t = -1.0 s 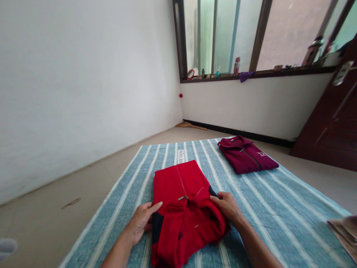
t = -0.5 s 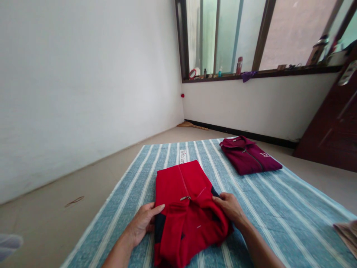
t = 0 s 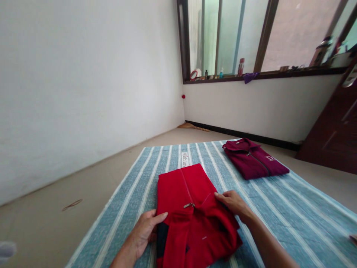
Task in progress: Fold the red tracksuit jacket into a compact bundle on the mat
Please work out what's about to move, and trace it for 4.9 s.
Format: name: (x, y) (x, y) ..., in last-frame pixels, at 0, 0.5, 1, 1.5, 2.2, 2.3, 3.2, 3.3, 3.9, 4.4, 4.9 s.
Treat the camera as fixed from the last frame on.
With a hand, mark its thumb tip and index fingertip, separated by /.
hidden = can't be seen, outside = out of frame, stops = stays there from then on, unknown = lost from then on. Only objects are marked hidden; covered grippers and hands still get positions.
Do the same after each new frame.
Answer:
left hand: (170, 212)/(170, 212) (168, 198)/(167, 197) (165, 196)/(154, 186) (166, 197)/(161, 190) (167, 197)/(162, 190) (167, 197)/(162, 190) (167, 197)/(163, 191) (166, 200)/(163, 193) (169, 206)/(168, 198) (169, 203)/(168, 199) (167, 201)/(166, 194)
right hand: (214, 194)/(222, 206) (205, 181)/(207, 182) (207, 179)/(206, 174) (206, 180)/(206, 179) (206, 180)/(206, 179) (206, 180)/(206, 179) (206, 182)/(206, 181) (206, 184)/(206, 182) (211, 188)/(210, 189) (213, 194)/(215, 189) (209, 192)/(209, 191)

